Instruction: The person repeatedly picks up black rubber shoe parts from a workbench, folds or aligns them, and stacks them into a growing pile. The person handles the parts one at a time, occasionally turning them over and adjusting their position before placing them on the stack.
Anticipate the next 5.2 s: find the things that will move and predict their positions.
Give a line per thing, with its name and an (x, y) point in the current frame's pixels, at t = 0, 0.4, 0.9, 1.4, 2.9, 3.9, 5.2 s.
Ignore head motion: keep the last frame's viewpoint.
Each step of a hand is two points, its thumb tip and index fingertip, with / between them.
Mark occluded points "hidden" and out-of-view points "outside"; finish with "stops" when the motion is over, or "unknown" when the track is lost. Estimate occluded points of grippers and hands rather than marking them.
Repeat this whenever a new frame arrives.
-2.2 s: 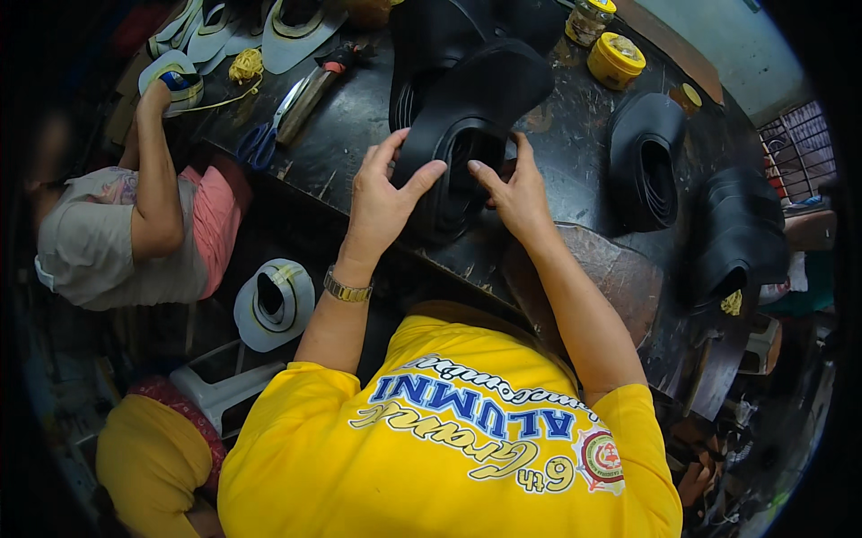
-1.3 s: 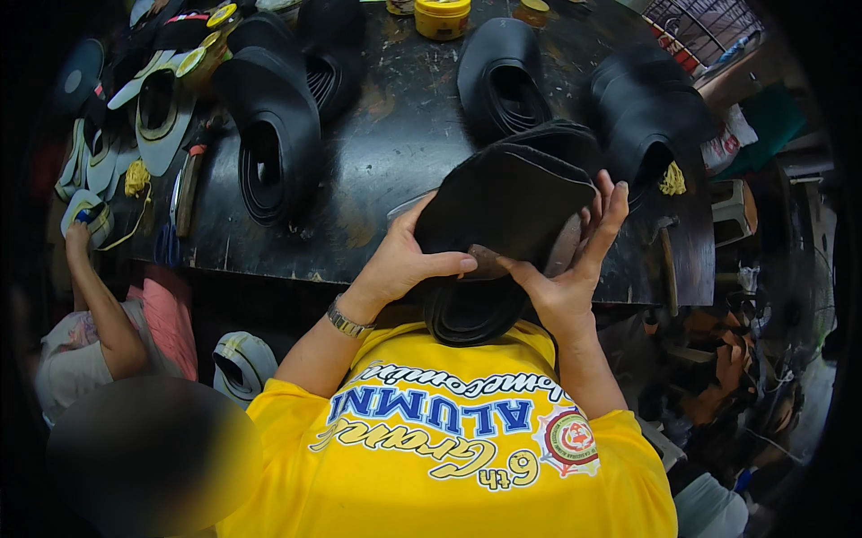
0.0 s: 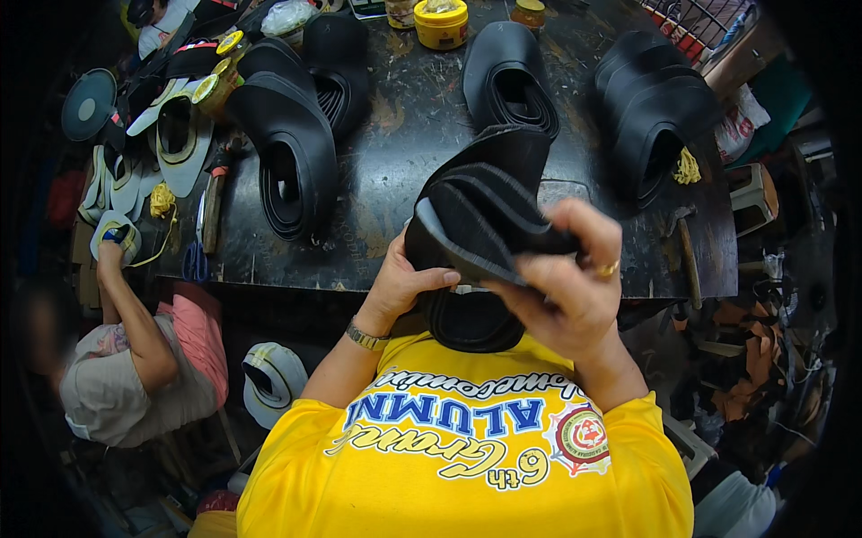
bunch of nested black shoe uppers: (482, 235) (489, 223) (510, 237) (539, 274) (546, 181) (503, 72) (510, 98)
black rubber shoe upper: hidden hidden (440, 160) (455, 206) (398, 187) (398, 187) (384, 196)
left hand: (455, 274)/(448, 221) (463, 244)/(455, 206) (410, 189)/(461, 181) (425, 193)/(468, 188) (506, 167)/(537, 169) (470, 68)/(460, 76) (377, 210)/(355, 182)
right hand: (491, 280)/(516, 266) (494, 272)/(546, 183) (498, 314)/(522, 245) (569, 307)/(536, 293) (610, 194)/(565, 174) (479, 132)/(504, 77) (416, 190)/(430, 161)

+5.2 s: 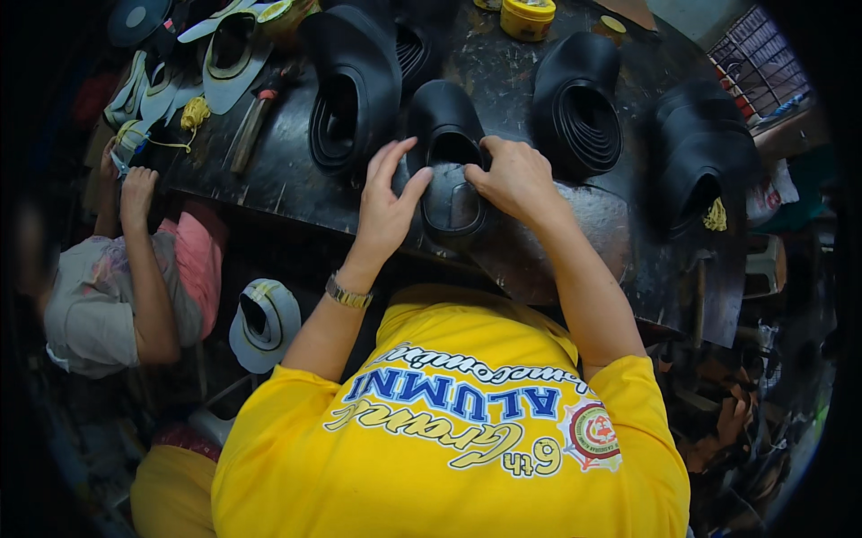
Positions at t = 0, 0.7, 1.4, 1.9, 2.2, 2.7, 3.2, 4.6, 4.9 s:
black rubber shoe upper: (448, 155) (693, 238) (702, 180) (704, 158) (703, 155) (704, 162) (692, 159) stops
black rubber shoe upper: (353, 94) (353, 94) (353, 94) (353, 94) (353, 94) (353, 94) (365, 83) (520, 198) (534, 215)
left hand: (430, 169)/(414, 136) (689, 223)/(691, 194) (692, 147)/(685, 137) (680, 132)/(673, 120) (676, 135)/(670, 119) (480, 158)/(488, 141) (308, 73)/(317, 74) (503, 175)/(490, 138) (514, 213)/(509, 196)
right hand: (471, 162)/(489, 139) (696, 252)/(710, 240) (699, 191)/(705, 184) (675, 168)/(710, 175) (649, 162)/(682, 155) (672, 163)/(701, 162) (358, 175)/(352, 126) (535, 303)/(529, 269) (539, 307)/(528, 272)

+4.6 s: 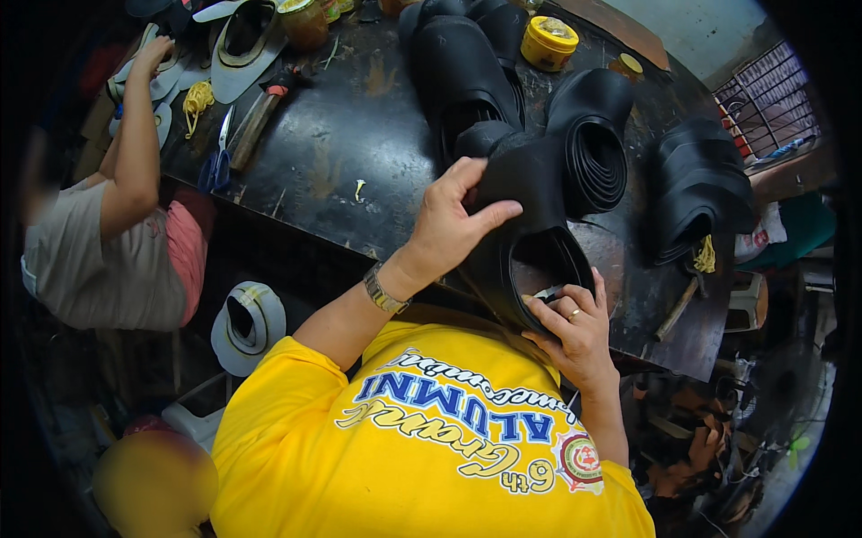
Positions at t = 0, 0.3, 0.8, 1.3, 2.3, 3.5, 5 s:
black rubber shoe upper: (525, 231) (537, 249) (520, 230) (547, 263) (654, 222) (590, 131) (591, 129)
left hand: (513, 208)/(504, 169) (520, 246)/(518, 230) (504, 198)/(490, 164) (538, 283)/(548, 279) (524, 224)/(516, 169) (548, 119)/(530, 117) (571, 168)/(573, 164)
right hand: (527, 333)/(525, 300) (531, 336)/(525, 303) (527, 336)/(526, 305) (531, 339)/(528, 307) (670, 308)/(679, 281) (567, 206)/(577, 180) (577, 191)/(581, 181)

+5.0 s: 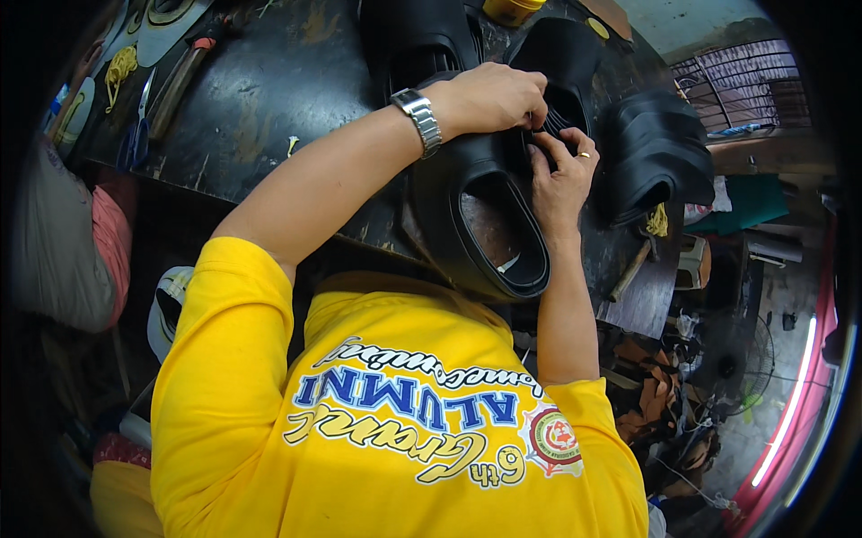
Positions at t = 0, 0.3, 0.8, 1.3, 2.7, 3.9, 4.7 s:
black rubber shoe upper: (474, 195) (474, 195) (474, 195) (474, 195) (474, 195) (479, 215) (660, 241)
left hand: (530, 125)/(532, 121) (536, 131)/(533, 129) (528, 122)/(524, 118) (521, 120)/(523, 112) (523, 104)/(547, 81) (438, 169)/(441, 146) (404, 142)/(397, 116)
right hand: (534, 149)/(539, 139) (538, 155)/(544, 143) (536, 156)/(543, 147) (537, 156)/(541, 146) (520, 128)/(558, 99) (497, 313)/(518, 298) (654, 324)/(646, 294)

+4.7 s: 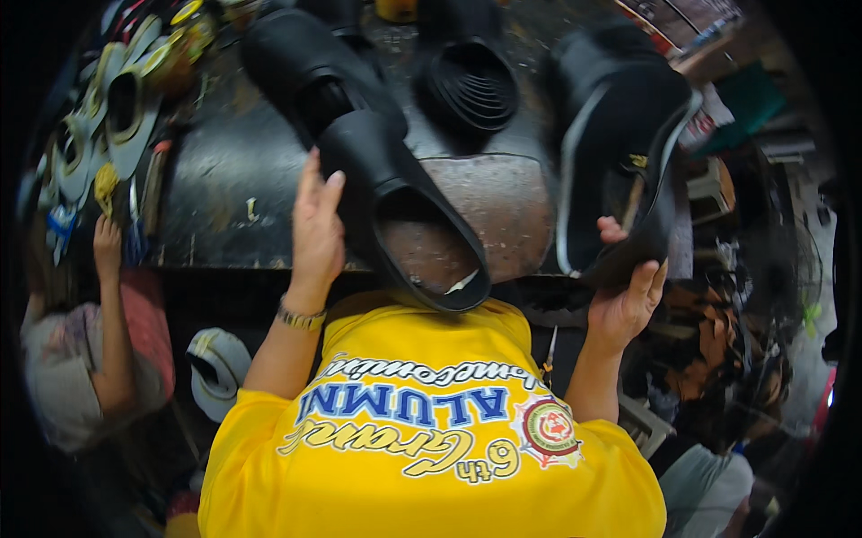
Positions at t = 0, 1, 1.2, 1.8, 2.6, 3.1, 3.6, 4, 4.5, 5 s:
black rubber shoe upper: (622, 168) (617, 118) (620, 104) (616, 115) stops
black rubber shoe upper: (401, 208) (401, 208) (401, 208) (395, 209) (462, 69) (464, 52) (455, 57) (455, 57) hidden hidden
black rubber shoe upper: (312, 78) (312, 78) (312, 78) (312, 78) (312, 78) (312, 78) (312, 78) (333, 87) (426, 74) (471, 67)
black rubber shoe upper: hidden hidden hidden hidden hidden hidden hidden hidden (333, 81) (352, 99)
left hand: (334, 171)/(328, 150) (490, 189)/(511, 179) (525, 219)/(546, 213) (307, 207)/(294, 175) (409, 167)/(414, 142) (440, 198)/(452, 183) (305, 142)/(292, 123) (317, 99)/(312, 97) (375, 85)/(398, 79) (405, 133)/(403, 108)
right hand: (653, 265)/(634, 234) (574, 148)/(619, 139) (554, 131)/(607, 107) (473, 289)/(488, 236) (472, 159)/(475, 138) (452, 116)/(455, 72) (400, 187)/(388, 155) (378, 168)/(371, 140) (464, 176)/(463, 145) (472, 141)/(480, 126)

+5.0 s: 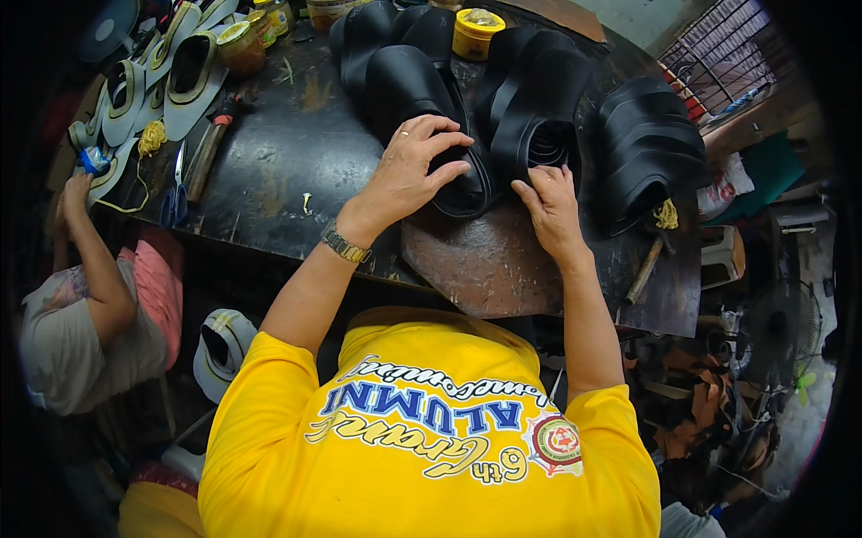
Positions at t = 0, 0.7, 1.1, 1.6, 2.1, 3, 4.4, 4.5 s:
black rubber shoe upper: (536, 118) (536, 105) (527, 96) (534, 87) (534, 87) hidden hidden hidden
black rubber shoe upper: (428, 124) (424, 121) (424, 121) (459, 126) (571, 150) (549, 114) (533, 115) (535, 116)
left hand: (466, 166)/(467, 142) (538, 143)/(541, 122) (415, 100)/(378, 61) (436, 130)/(436, 104) (550, 143)/(539, 119) (542, 134)/(496, 112) (518, 116)/(515, 85) (525, 113)/(518, 82)
right hand: (519, 184)/(528, 171) (519, 166)/(555, 138) (509, 136)/(555, 100) (502, 145)/(504, 127) (599, 161)/(602, 149) (560, 136)/(569, 114) (537, 154)/(548, 128) (553, 145)/(572, 121)

